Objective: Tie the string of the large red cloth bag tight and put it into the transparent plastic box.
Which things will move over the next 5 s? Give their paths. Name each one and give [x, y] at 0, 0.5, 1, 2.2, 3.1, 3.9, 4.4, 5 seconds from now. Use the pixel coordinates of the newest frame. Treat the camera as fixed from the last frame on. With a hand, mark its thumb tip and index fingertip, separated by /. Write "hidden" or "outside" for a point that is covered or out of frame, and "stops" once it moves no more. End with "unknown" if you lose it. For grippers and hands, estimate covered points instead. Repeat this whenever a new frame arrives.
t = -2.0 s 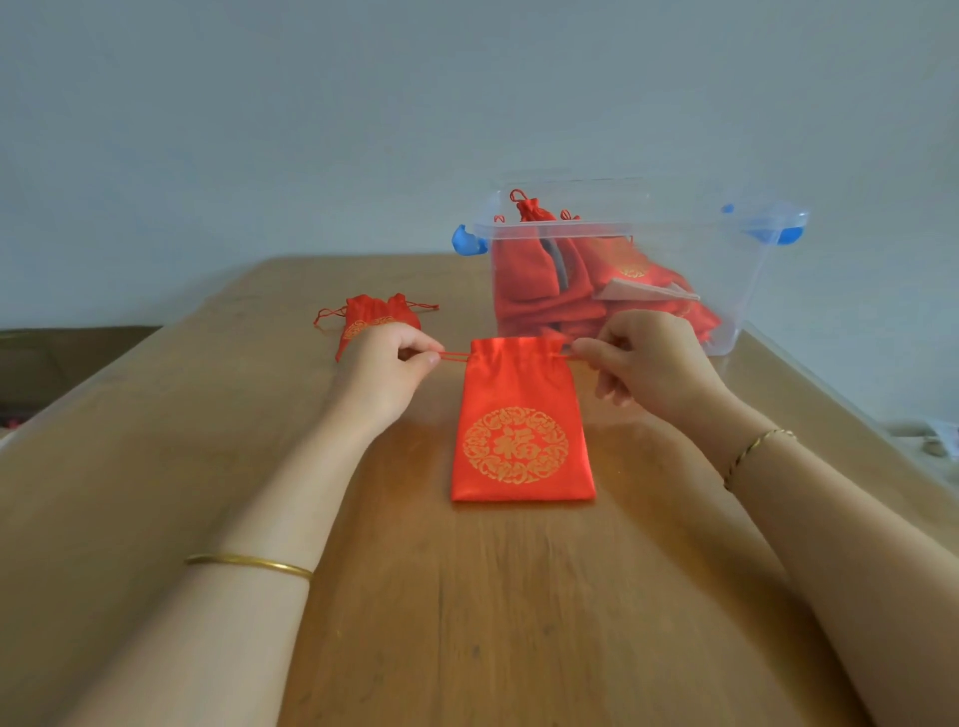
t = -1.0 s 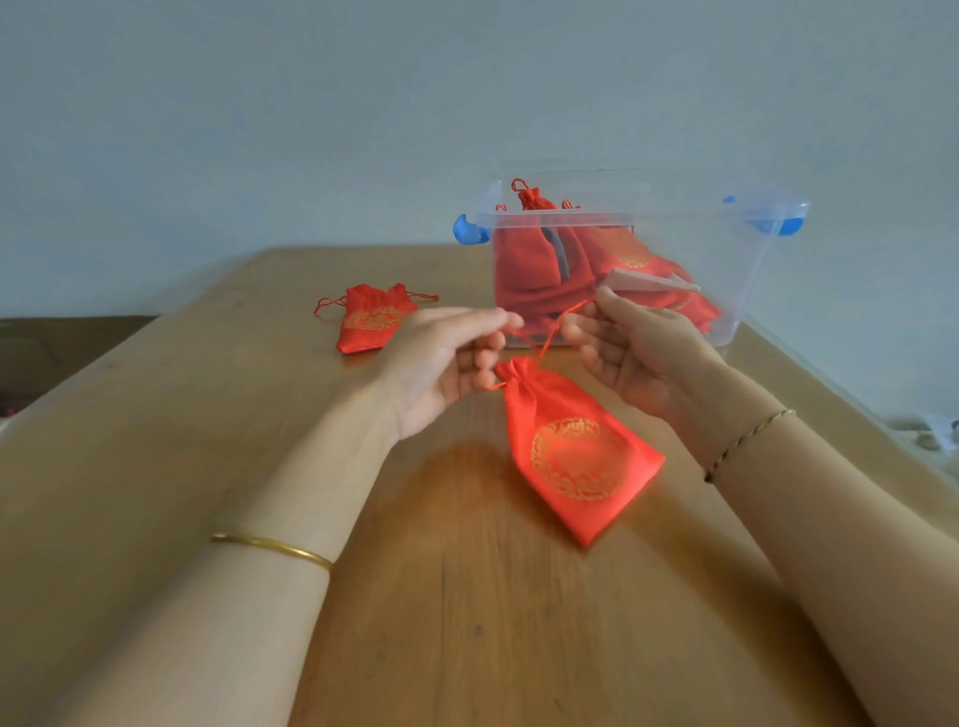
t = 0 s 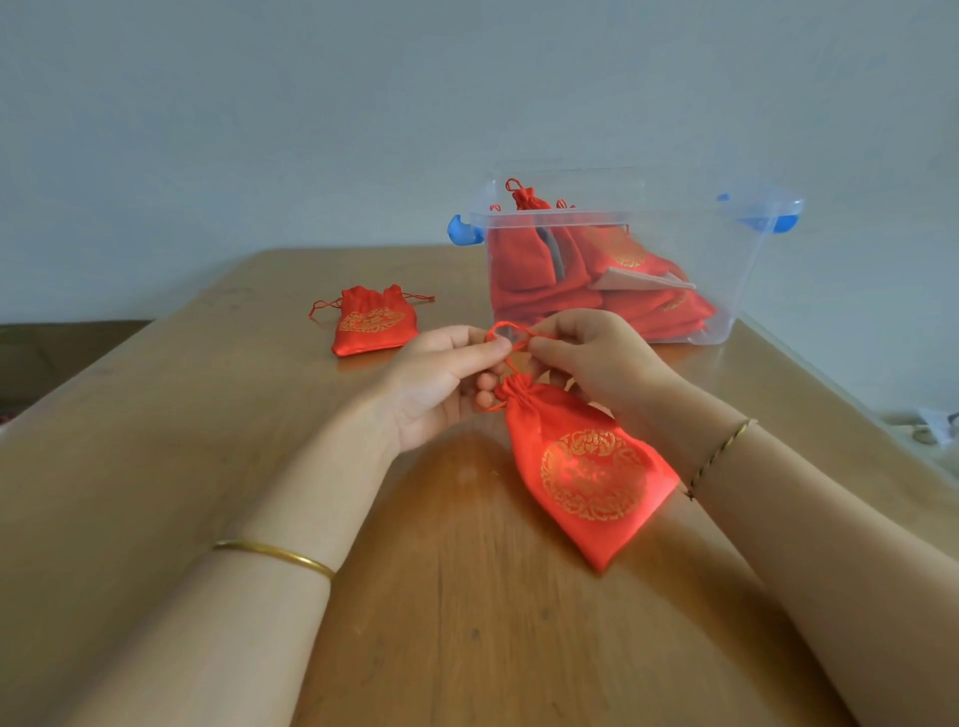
red drawstring cloth bag with gold emblem: [586, 466] [595, 456] [594, 438] [565, 444] [495, 434] [496, 442] [497, 443] [520, 438]
left hand: [510, 346]/[507, 354] [511, 345]/[507, 360] [503, 348]/[505, 348] [517, 332]/[534, 319] [474, 298]/[484, 324] [505, 336]/[513, 347] [498, 337]/[502, 347] [515, 322]/[526, 320]
right hand: [529, 343]/[523, 351] [539, 331]/[548, 308] [527, 315]/[538, 349] [536, 332]/[536, 345] [546, 314]/[553, 351] [519, 350]/[510, 345] [501, 367]/[509, 349] [529, 342]/[537, 364]

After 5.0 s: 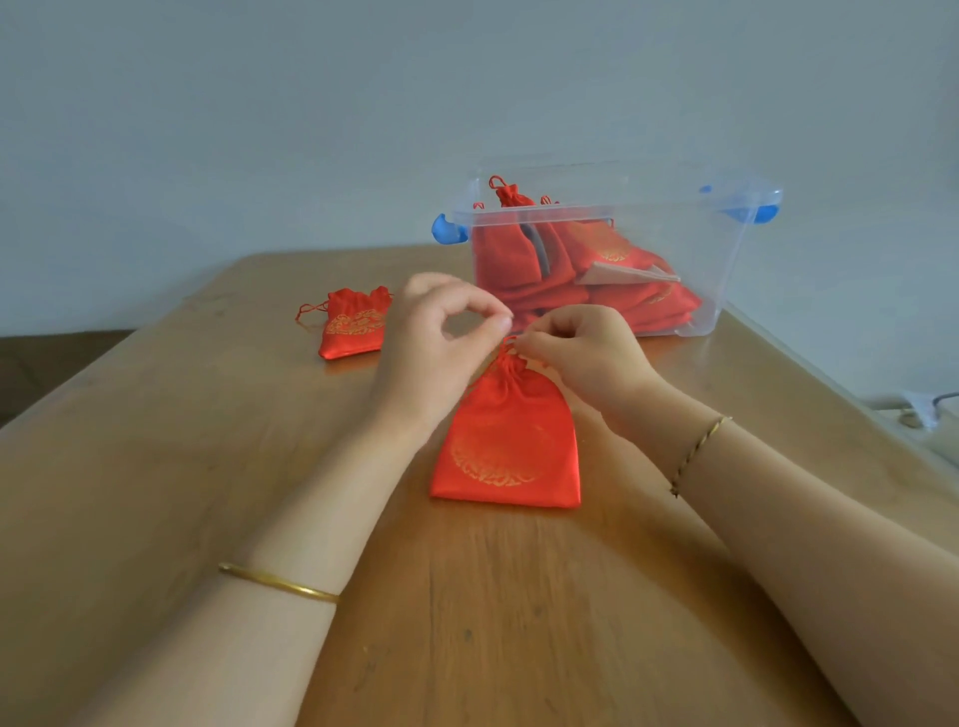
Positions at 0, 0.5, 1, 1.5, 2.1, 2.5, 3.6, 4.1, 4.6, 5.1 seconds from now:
red drawstring cloth bag with gold emblem: [508, 435] [510, 432] [496, 418] [510, 377] [560, 162] [583, 228] stops
red drawstring cloth bag with gold emblem: [354, 324] [354, 324] [354, 324] [354, 324] [366, 299] [456, 368] [468, 407] [469, 411] [495, 380] [477, 401]
left hand: [501, 320]/[511, 317] [503, 343]/[502, 332] [463, 333]/[457, 344] [419, 321]/[424, 328] [399, 333]/[384, 325] [460, 361]/[454, 384] [447, 349]/[462, 343] [417, 358]/[430, 359] [371, 319]/[380, 341] [444, 281]/[466, 281]
right hand: [515, 339]/[525, 361] [506, 334]/[520, 348] [532, 327]/[530, 339] [533, 349]/[529, 313] [592, 117]/[604, 142] [578, 261]/[549, 249] [544, 342]/[529, 346] [556, 319]/[576, 356] [631, 304]/[641, 310] [562, 257]/[555, 285]

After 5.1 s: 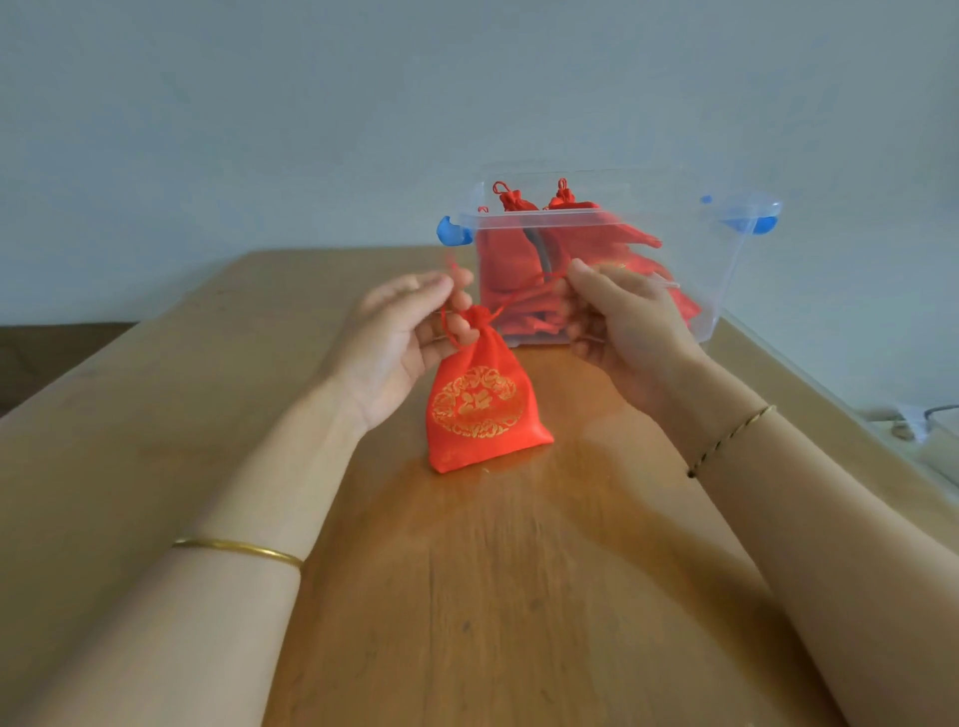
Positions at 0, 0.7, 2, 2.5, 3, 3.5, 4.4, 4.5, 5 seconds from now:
red drawstring cloth bag with gold emblem: [481, 400] [484, 419] [477, 451] [486, 436] [487, 416] [470, 441] [470, 458] [467, 459] [476, 446]
left hand: [449, 283]/[471, 284] [494, 320]/[512, 338] [481, 311]/[507, 265] [473, 295]/[495, 298] [434, 298]/[467, 338] [468, 296]/[486, 312] [486, 333]/[493, 341] [486, 335]/[492, 342] [475, 319]/[464, 293]
right hand: [565, 262]/[557, 290] [519, 333]/[500, 332] [489, 332]/[474, 340] [533, 308]/[528, 322] [557, 284]/[570, 300] [550, 303]/[555, 315] [484, 362]/[501, 345] [487, 364]/[499, 347] [505, 340]/[513, 360]

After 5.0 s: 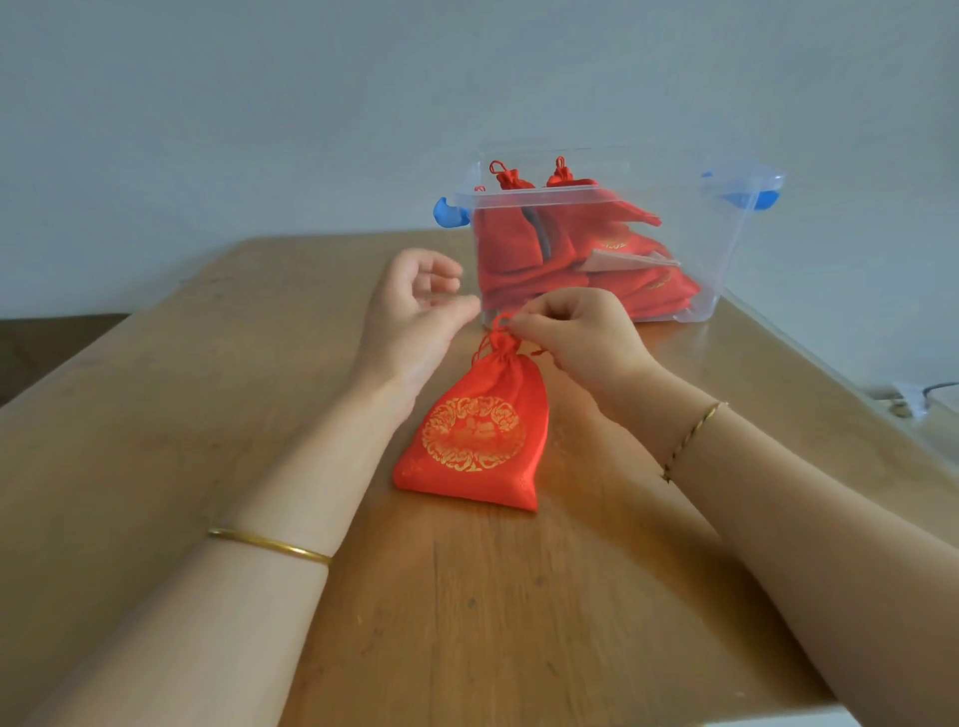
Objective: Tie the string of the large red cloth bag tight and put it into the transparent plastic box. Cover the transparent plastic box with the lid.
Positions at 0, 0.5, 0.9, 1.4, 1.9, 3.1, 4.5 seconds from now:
red drawstring cloth bag with gold emblem: [478, 427] [488, 427] [484, 410] [485, 360] [581, 148] [677, 257] [677, 257]
transparent plastic lid with blue handle: hidden hidden hidden hidden hidden [626, 111] [596, 178]
left hand: [474, 299]/[463, 273] [506, 323]/[503, 314] [470, 317]/[465, 329] [451, 262]/[451, 271] [485, 97]/[494, 91] [574, 75]/[565, 85] [479, 171]/[437, 122]
right hand: [505, 321]/[513, 341] [508, 319]/[518, 333] [532, 327]/[539, 336] [523, 381]/[546, 293] [641, 112]/[631, 96] [720, 65]/[732, 41] [748, 151]/[783, 104]

